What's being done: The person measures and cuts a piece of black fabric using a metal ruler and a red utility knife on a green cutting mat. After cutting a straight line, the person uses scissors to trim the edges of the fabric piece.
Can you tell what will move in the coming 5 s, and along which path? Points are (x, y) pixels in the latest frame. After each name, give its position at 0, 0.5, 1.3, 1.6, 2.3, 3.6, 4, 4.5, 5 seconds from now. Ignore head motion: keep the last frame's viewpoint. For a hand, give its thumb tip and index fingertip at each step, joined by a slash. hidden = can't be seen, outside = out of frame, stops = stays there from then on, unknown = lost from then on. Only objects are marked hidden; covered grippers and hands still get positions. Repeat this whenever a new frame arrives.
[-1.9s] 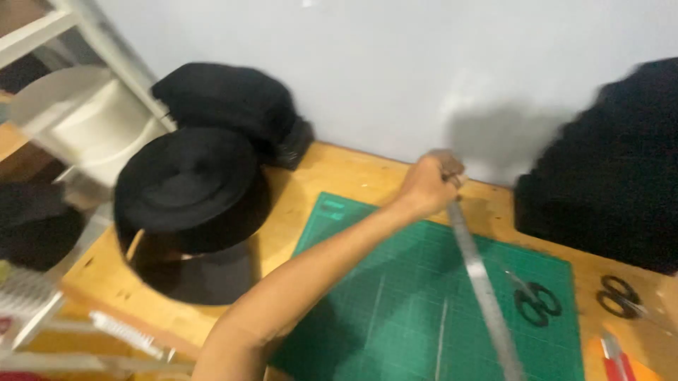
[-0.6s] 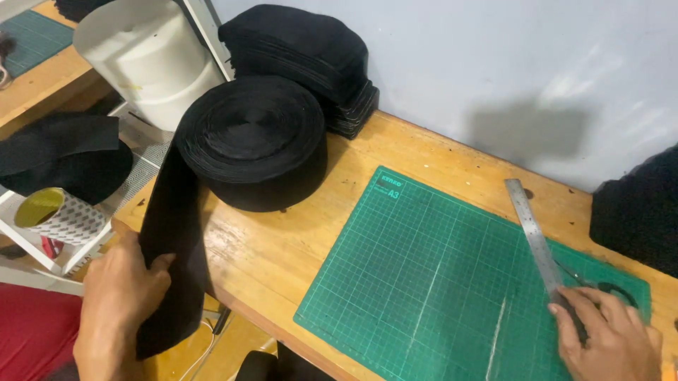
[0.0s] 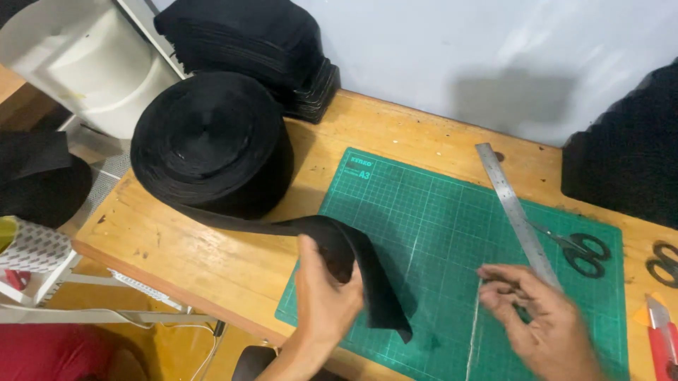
metal ruler: (519, 220) (519, 220) (519, 220) (519, 220) (519, 220) (552, 229) (558, 232) stops
black fabric strip with its roll: (344, 249) (402, 273) (404, 280) (412, 291) (413, 286) (443, 289) (453, 291) stops
left hand: (360, 257)/(336, 246) (401, 281)/(361, 290) (283, 250)/(292, 242) (329, 287)/(303, 256) (325, 242)/(310, 243) (426, 311)/(464, 274) (430, 309)/(471, 275) (435, 311)/(477, 276) (434, 307)/(476, 274)
right hand: (482, 301)/(481, 273) (478, 305)/(500, 280) (552, 312)/(540, 305) (556, 318)/(548, 311) (559, 319)/(552, 313) (602, 316)/(592, 300) (581, 325)/(593, 328) (598, 333)/(586, 324) (591, 337)/(586, 322)

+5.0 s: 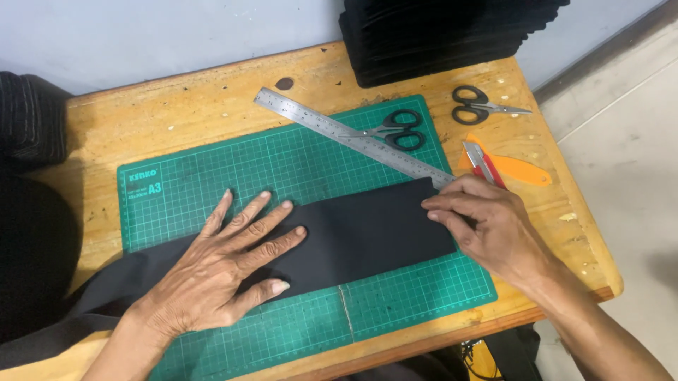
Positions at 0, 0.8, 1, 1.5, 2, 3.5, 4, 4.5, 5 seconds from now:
metal ruler: (354, 139) (354, 139) (354, 139) (354, 139) (354, 139) (355, 139) (344, 134) (312, 190) (319, 187)
black fabric strip with its roll: (316, 246) (315, 248) (316, 246) (319, 248) (321, 248) (316, 251) (308, 253) (300, 255) (319, 251)
left hand: (283, 287)/(303, 231) (314, 294)/(331, 229) (314, 300)/(337, 243) (313, 300)/(338, 255) stops
right hand: (431, 216)/(424, 204) (421, 242)/(425, 213) (423, 244)/(425, 214) (442, 246)/(427, 220) (450, 250)/(427, 218) (451, 201)/(443, 183) (440, 169)/(440, 165) (371, 271)/(364, 245) (437, 260)/(413, 205)

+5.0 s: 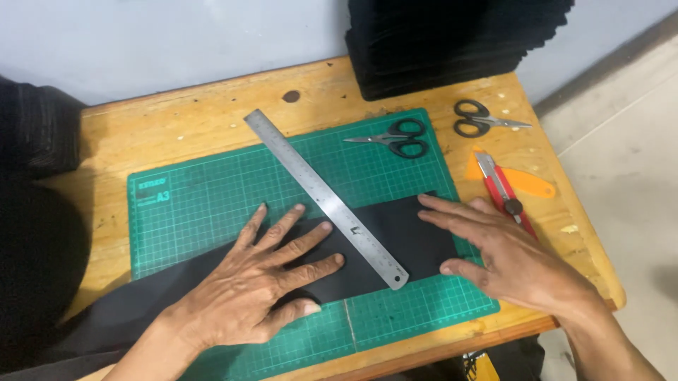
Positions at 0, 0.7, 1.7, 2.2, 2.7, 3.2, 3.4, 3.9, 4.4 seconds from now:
black fabric strip with its roll: (323, 259) (323, 255) (298, 263) (300, 265) (305, 261) stops
left hand: (315, 307)/(343, 258) (325, 288)/(342, 259) (265, 301)/(260, 256) (235, 319)/(242, 264) (265, 297)/(277, 247) (358, 277)/(356, 214) stops
right hand: (439, 269)/(416, 215) (456, 254)/(419, 219) (447, 255)/(418, 228) (443, 261)/(419, 232) (446, 259)/(426, 231) (443, 259)/(424, 230) (441, 260)/(423, 229) (441, 260)/(422, 228) (449, 246)/(426, 224)

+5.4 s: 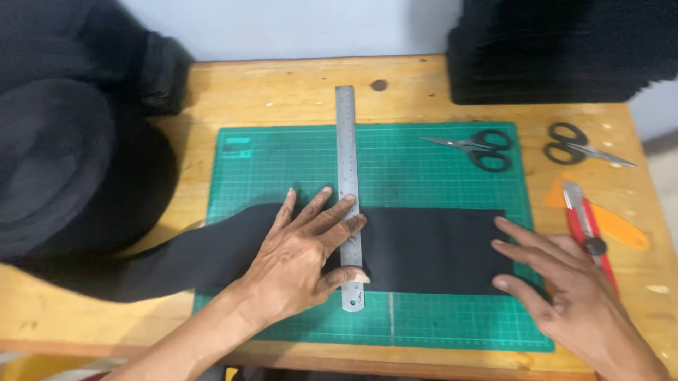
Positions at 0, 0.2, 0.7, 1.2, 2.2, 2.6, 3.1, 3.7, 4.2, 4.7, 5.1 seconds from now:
metal ruler: (349, 196) (311, 200) (281, 198) (290, 197) (301, 216) (304, 223) stops
black fabric strip with its roll: (366, 249) (351, 249) (340, 247) (350, 250) (343, 249) stops
left hand: (365, 278)/(361, 220) (333, 279)/(324, 219) (285, 278)/(285, 217) (274, 281)/(296, 220) (291, 288)/(298, 217) (297, 299)/(301, 216) (299, 281)/(301, 215) stops
right hand: (498, 281)/(492, 246) (501, 283)/(494, 245) (507, 282)/(500, 244) (514, 280)/(510, 240) (506, 283)/(502, 245) (507, 283)/(503, 245) (506, 282)/(503, 244) (499, 280)/(496, 244) stops

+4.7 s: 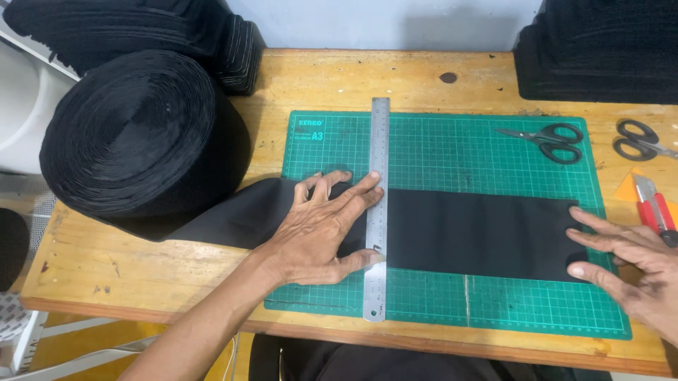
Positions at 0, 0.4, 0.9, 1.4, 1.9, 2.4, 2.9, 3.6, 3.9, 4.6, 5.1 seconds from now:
left hand: (380, 258)/(378, 195) (379, 258)/(379, 195) (380, 259)/(380, 194) (378, 263)/(379, 196) (380, 272)/(381, 195) stops

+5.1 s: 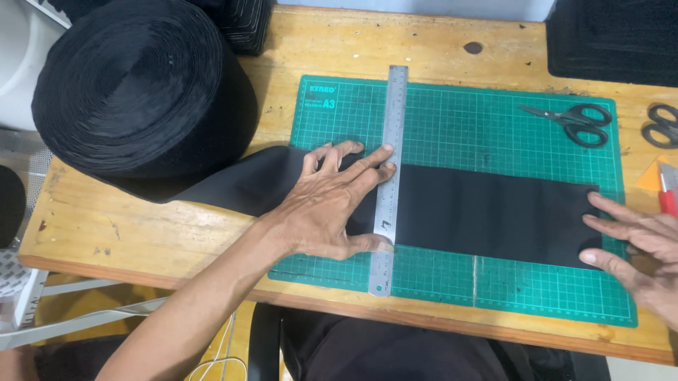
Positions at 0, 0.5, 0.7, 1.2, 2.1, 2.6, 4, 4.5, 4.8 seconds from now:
black fabric strip with its roll: (424, 206) (426, 206) (425, 207) (425, 207) (427, 205) (428, 205) (438, 206) stops
red utility knife: (671, 195) (671, 195) (671, 195) (671, 195) outside outside outside outside outside
left hand: (387, 249)/(391, 170) (386, 246)/(391, 168) (387, 246)/(391, 170) (386, 239)/(391, 169) (382, 244)/(391, 173) (385, 243)/(396, 170) (381, 241)/(400, 167) (380, 239)/(397, 165) (374, 242)/(398, 163)
right hand: (584, 257)/(585, 220) (399, 311)/(386, 278) (393, 311)/(384, 280) (393, 310)/(385, 280) (659, 215)/outside outside (610, 257)/(633, 217) (611, 260)/(628, 224) (607, 258)/(617, 226)

